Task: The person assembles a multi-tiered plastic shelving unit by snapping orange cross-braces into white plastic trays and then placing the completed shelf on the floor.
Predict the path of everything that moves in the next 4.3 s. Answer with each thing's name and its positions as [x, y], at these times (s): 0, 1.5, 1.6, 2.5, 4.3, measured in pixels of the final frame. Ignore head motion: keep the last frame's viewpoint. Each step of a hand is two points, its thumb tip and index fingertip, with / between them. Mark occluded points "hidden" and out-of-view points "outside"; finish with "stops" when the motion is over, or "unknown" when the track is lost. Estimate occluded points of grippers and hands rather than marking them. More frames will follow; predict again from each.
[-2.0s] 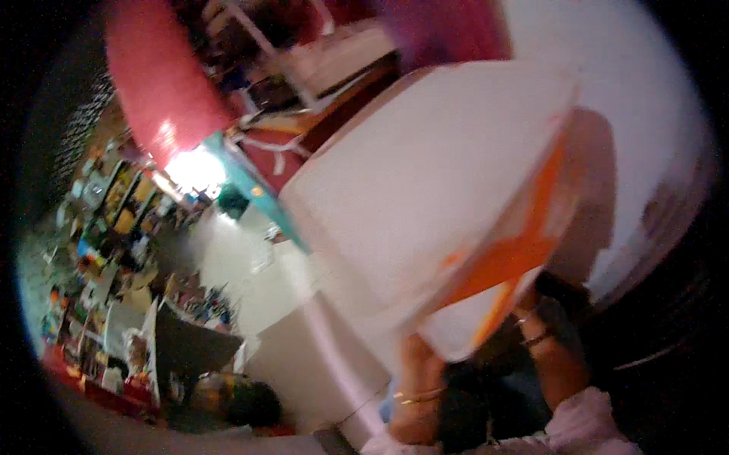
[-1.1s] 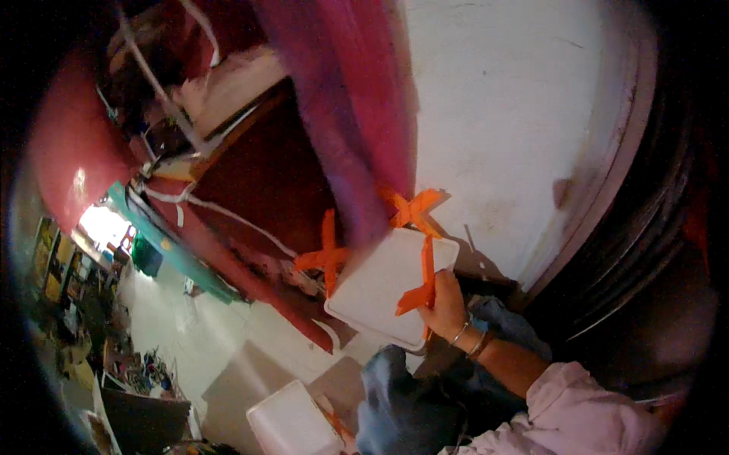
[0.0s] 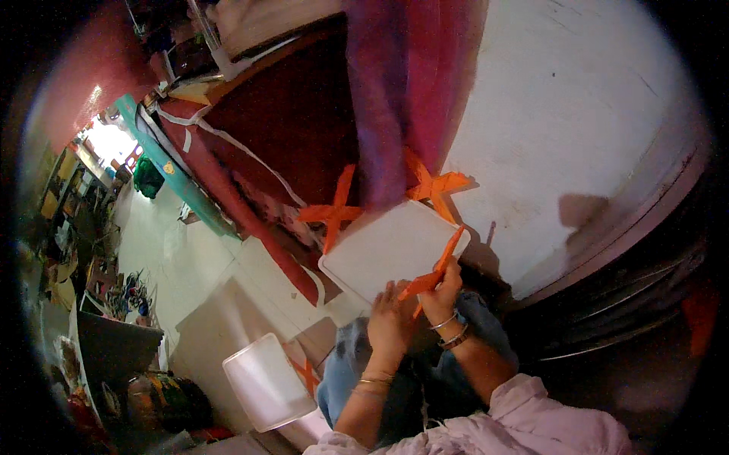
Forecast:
orange plastic cross-brace: [433, 279] [481, 236] [478, 235] [434, 237] [441, 252]
left hand: [412, 314]/[407, 287] [414, 280]/[421, 239] [420, 276]/[422, 232] [427, 241]/[427, 217] [426, 245]/[426, 229]
right hand: [416, 275]/[434, 265] [461, 250]/[457, 222] [460, 252]/[453, 229] [430, 200]/[430, 199] [436, 203]/[435, 199]

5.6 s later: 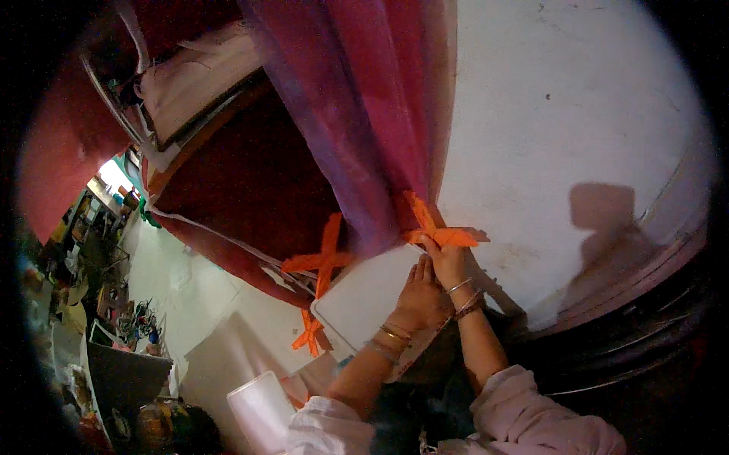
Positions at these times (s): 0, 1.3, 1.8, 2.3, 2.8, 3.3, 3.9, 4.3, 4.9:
white tray shelf base with orange braces: [374, 305] [402, 305] [410, 315] [412, 314] [409, 316] [408, 318] stops
orange plastic cross-brace: [435, 234] [485, 327] [476, 349] [462, 345] [461, 343] [471, 338] [465, 338] [457, 340] [482, 329]
left hand: [452, 302]/[443, 261] [371, 347]/[380, 352] [417, 366]/[426, 363] [432, 369]/[442, 362] [428, 368]/[444, 363] [433, 368]/[447, 364] [451, 379]/[444, 363] [452, 377]/[442, 363] [447, 367]/[453, 353]
right hand: [421, 238]/[427, 235] [462, 345]/[452, 325] [479, 352]/[473, 326] [451, 354]/[460, 325] [449, 354]/[458, 327] [461, 350]/[468, 324] [456, 352]/[465, 327] [446, 357]/[455, 327] [467, 331]/[476, 316]

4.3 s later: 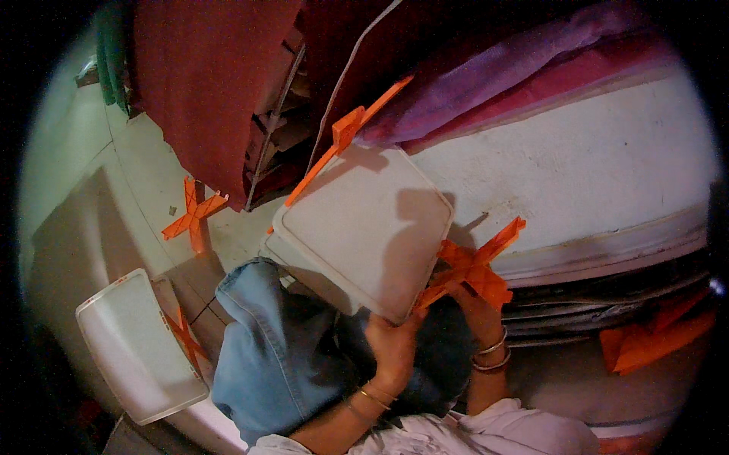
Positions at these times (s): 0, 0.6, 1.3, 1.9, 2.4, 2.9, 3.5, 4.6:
white tray shelf base with orange braces: [367, 230] [372, 227] [385, 241] [381, 230] [392, 235] [418, 223] [410, 222] [401, 221]
orange plastic cross-brace: [473, 266] [472, 264] [486, 269] [482, 265] [415, 292] [425, 285] [441, 287] [446, 280]
left hand: [424, 310]/[405, 294] [411, 299]/[408, 285] [433, 314]/[427, 303] [403, 315]/[400, 304] [358, 334]/[338, 301] [451, 248]/[425, 262] [439, 269]/[416, 287] [408, 257]/[392, 279]
right hand: [449, 283]/[452, 254] [451, 262]/[455, 250] [472, 265]/[473, 258] [457, 273]/[459, 245] [427, 265]/[426, 261] [382, 285]/[375, 261] [380, 278]/[361, 273] [370, 288]/[365, 273]

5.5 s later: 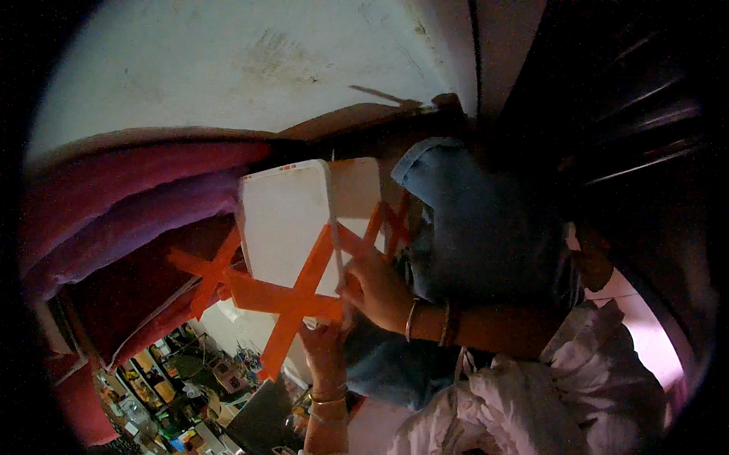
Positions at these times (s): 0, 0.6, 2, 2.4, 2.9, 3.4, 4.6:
white tray shelf base with orange braces: [290, 237] [290, 230] [261, 293] stops
orange plastic cross-brace: hidden hidden [306, 265] [317, 266] [292, 369] [268, 425] [257, 372]
orange plastic cross-brace: [298, 303] [301, 301] [281, 328] stops
left hand: [333, 317]/[313, 302] [342, 317]/[343, 299] [320, 267]/[317, 265] [336, 262]/[337, 261] [330, 358]/[317, 361] [323, 372]/[313, 374] [338, 376]/[309, 359]
right hand: [338, 289]/[347, 280] [342, 289]/[349, 284] [429, 281]/[430, 270] [421, 308]/[425, 295] [317, 385]/[307, 366] [244, 384]/[254, 375] [329, 325]/[328, 317]

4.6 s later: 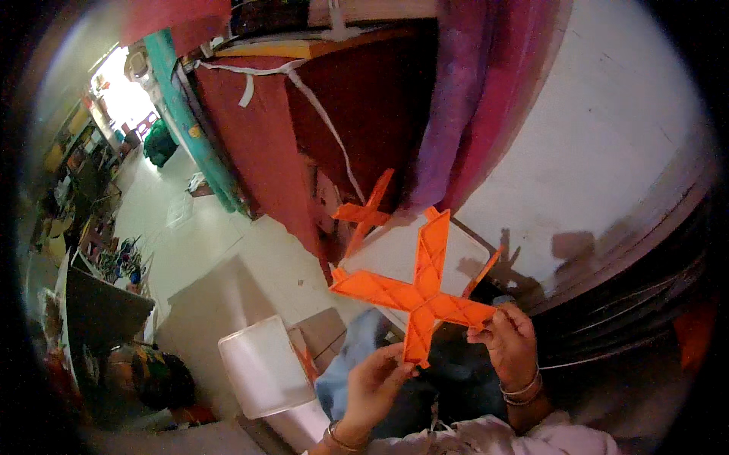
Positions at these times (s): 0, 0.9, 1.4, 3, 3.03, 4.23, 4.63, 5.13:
two-tier white tray section with orange braces: [268, 367] [268, 367] [268, 367] [268, 367] [268, 367] [244, 368] [162, 336] [330, 212]
white tray shelf base with orange braces: [410, 262] [417, 274] [419, 302] [416, 298] [416, 298] [432, 296] stops
orange plastic cross-brace: [425, 303] [470, 207] [478, 232] [481, 242] [482, 242] [474, 230] stops
left hand: [408, 368]/[396, 338] [402, 300]/[397, 295] [401, 339]/[389, 330] [407, 342]/[385, 329] [408, 342]/[386, 329] [244, 403]/[246, 393] [156, 416]/[140, 394] [78, 356]/[97, 293]
right hand: [495, 315]/[487, 314] [460, 210]/[461, 212] [465, 232]/[463, 230] [471, 242]/[465, 242] [472, 241]/[465, 241] [484, 426]/[466, 417] [410, 445]/[389, 427] [547, 329]/[609, 227]

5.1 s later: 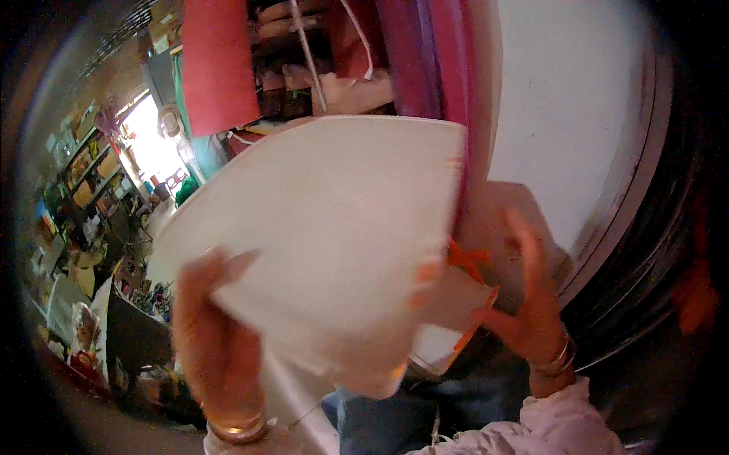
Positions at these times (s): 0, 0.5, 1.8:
two-tier white tray section with orange braces: [330, 239] [442, 216] [504, 204]
orange plastic cross-brace: [467, 259] hidden [487, 245]
left hand: [194, 280]/[212, 258] [488, 244]/[499, 223] [459, 252]/[451, 244]
right hand: [470, 298]/[509, 220] [559, 249]/[577, 198] [572, 252]/[581, 225]

